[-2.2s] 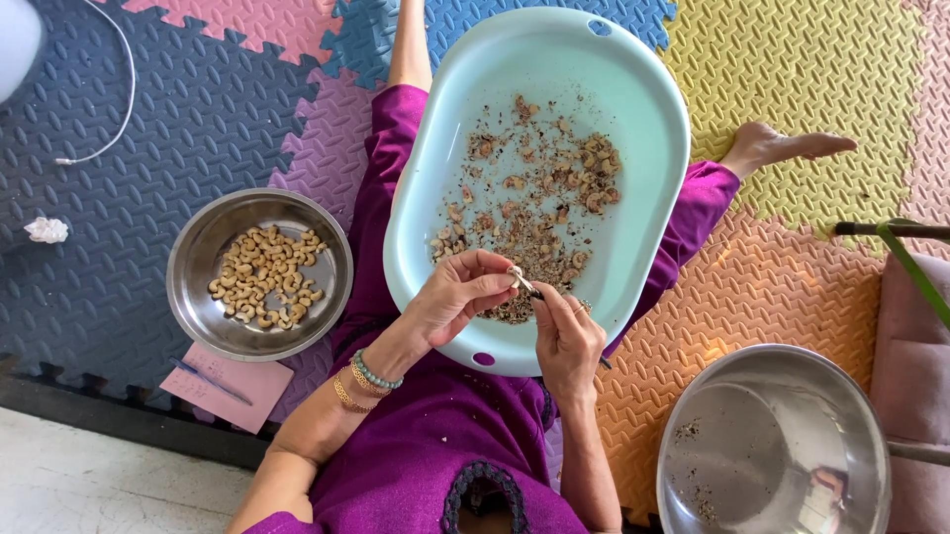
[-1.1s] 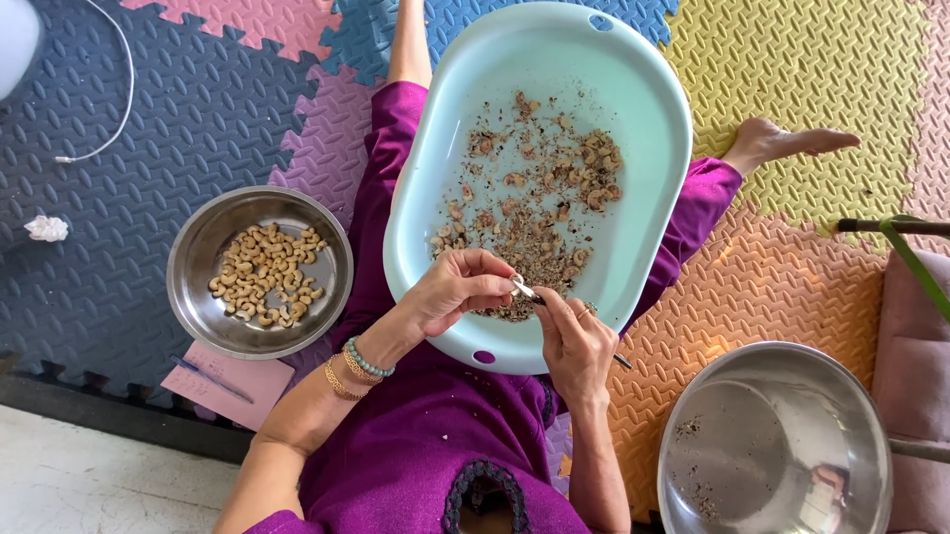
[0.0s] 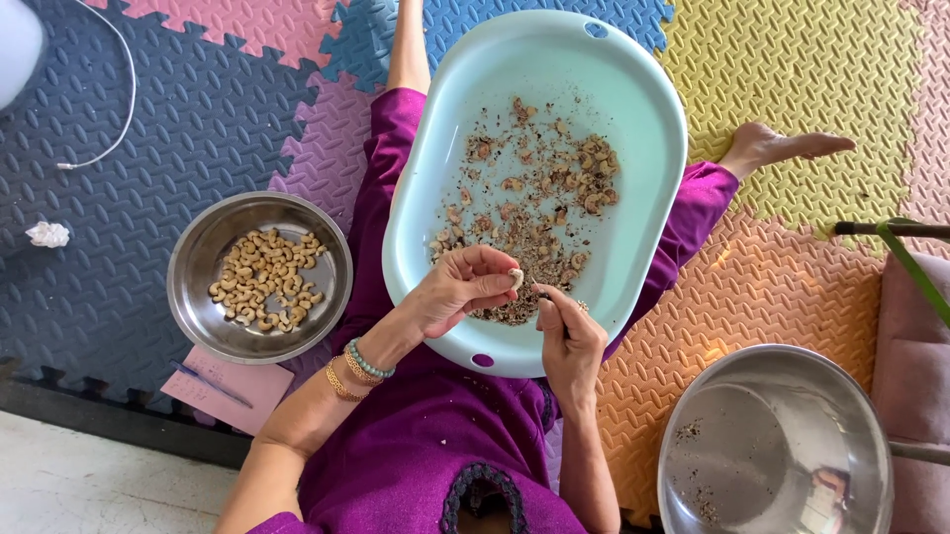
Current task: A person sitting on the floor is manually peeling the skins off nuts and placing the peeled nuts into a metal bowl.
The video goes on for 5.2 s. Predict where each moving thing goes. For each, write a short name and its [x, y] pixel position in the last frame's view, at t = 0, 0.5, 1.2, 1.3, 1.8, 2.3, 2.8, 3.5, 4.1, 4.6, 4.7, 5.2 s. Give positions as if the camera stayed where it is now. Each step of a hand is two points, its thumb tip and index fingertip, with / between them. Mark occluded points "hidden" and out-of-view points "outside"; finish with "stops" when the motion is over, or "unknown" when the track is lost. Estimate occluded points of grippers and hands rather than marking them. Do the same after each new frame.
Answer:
cashew nut: [515, 277] [516, 268] [520, 277] [530, 304] [521, 276] [513, 279] [512, 282] [521, 289] [524, 294] [519, 280] stops
left hand: [510, 280]/[513, 264] [510, 271]/[514, 255] [512, 277]/[516, 263] [527, 301]/[530, 286] [516, 287]/[520, 267] [507, 293]/[511, 272] [505, 290]/[512, 275] [507, 288]/[525, 279] [510, 301]/[525, 285] [510, 289]/[518, 272] stops

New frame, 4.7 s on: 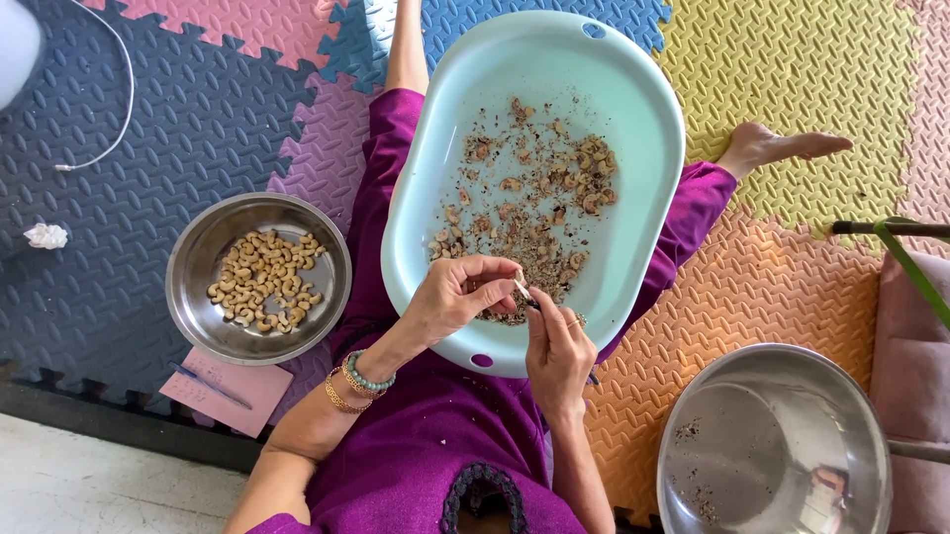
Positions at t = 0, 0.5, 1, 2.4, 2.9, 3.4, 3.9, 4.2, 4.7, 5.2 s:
cashew nut: [518, 277] [517, 278] [510, 279] [515, 290] [515, 285] [510, 283] [513, 284] [507, 284] [505, 304] [521, 294]
left hand: [510, 287]/[517, 270] [512, 289]/[516, 271] [502, 291]/[509, 273] [507, 301]/[513, 284] [507, 297]/[511, 280] [506, 296]/[510, 277] [509, 295]/[509, 279] [502, 295]/[505, 279] [498, 302]/[507, 291] [510, 296]/[519, 288]

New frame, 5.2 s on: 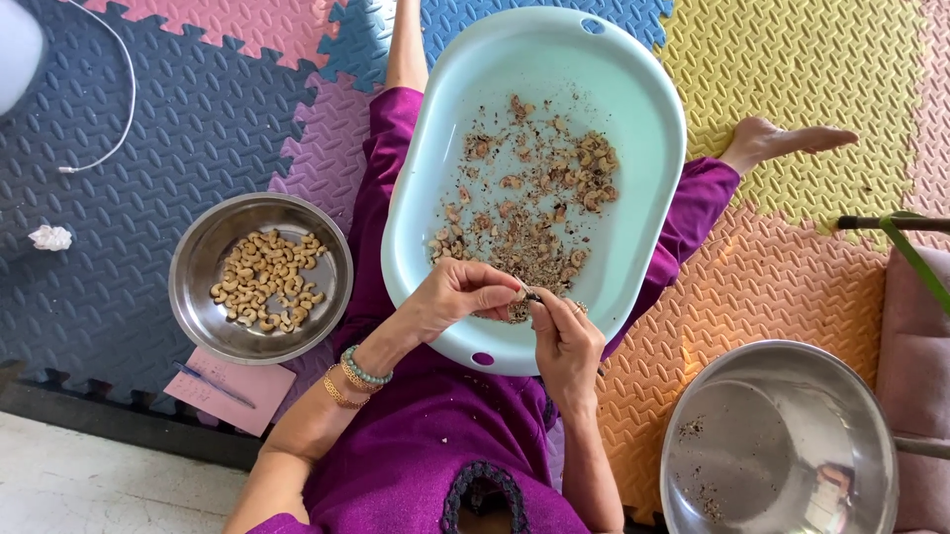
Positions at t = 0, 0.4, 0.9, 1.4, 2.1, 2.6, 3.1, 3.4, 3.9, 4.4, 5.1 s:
cashew nut: [521, 292] [520, 274] [519, 273] [529, 294] [524, 274] [521, 271] [526, 278] [532, 281] [530, 279] [533, 279] [523, 286]
small black-handled peeling knife: [536, 298] [536, 300] [536, 300] [543, 278] [542, 297] [538, 297] [544, 293] [561, 301] stops
left hand: [510, 294]/[519, 286] [510, 280]/[518, 269] [513, 282]/[517, 267] [521, 300]/[527, 286] [516, 282]/[520, 264] [516, 285]/[517, 269] [521, 287]/[525, 272] [527, 286]/[532, 275] [526, 288]/[530, 274] [527, 288]/[529, 273] [519, 294]/[520, 284]
right hand: [537, 304]/[530, 292] [538, 306]/[533, 290] [539, 306]/[534, 290] [547, 288]/[543, 274] [544, 303]/[539, 289] [542, 303]/[537, 291] [544, 296]/[537, 282] [539, 294]/[540, 283] [536, 291]/[534, 283] [534, 290]/[535, 279] [528, 295]/[525, 291]

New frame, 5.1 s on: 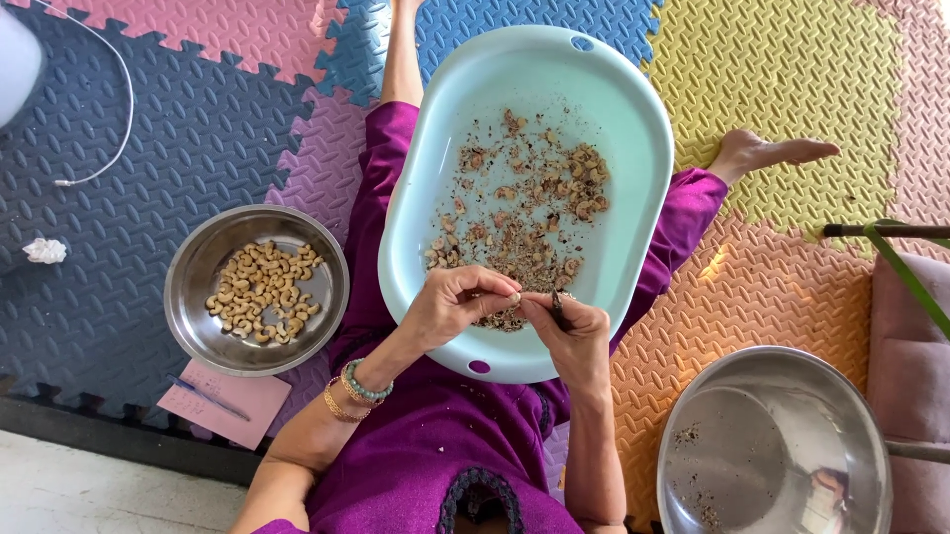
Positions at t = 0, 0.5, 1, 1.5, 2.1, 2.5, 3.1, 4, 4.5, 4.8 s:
left hand: [512, 304]/[512, 294] [510, 297]/[511, 290] [508, 294]/[514, 282] [508, 296]/[508, 283] [506, 283]/[512, 275] [511, 293]/[514, 277] [515, 290]/[519, 276] [516, 297]/[517, 284] [515, 297]/[518, 289] [515, 292]/[520, 280]
right hand: [521, 306]/[518, 301] [527, 297]/[522, 293] [519, 302]/[520, 299] [522, 299]/[518, 293] [523, 294]/[525, 284] [522, 299]/[523, 291] [526, 299]/[524, 292] [526, 297]/[520, 297] [525, 300]/[521, 298] [539, 291]/[533, 279]

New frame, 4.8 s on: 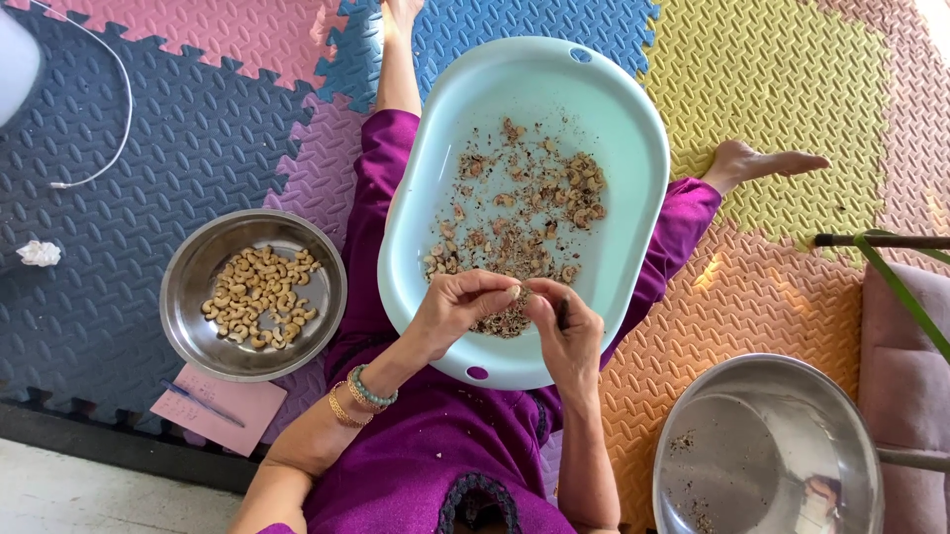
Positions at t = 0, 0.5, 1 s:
small black-handled peeling knife: [560, 313] [526, 311] [526, 311]
right hand: [533, 298]/[527, 285] [526, 318]/[525, 297] [525, 319]/[532, 299]

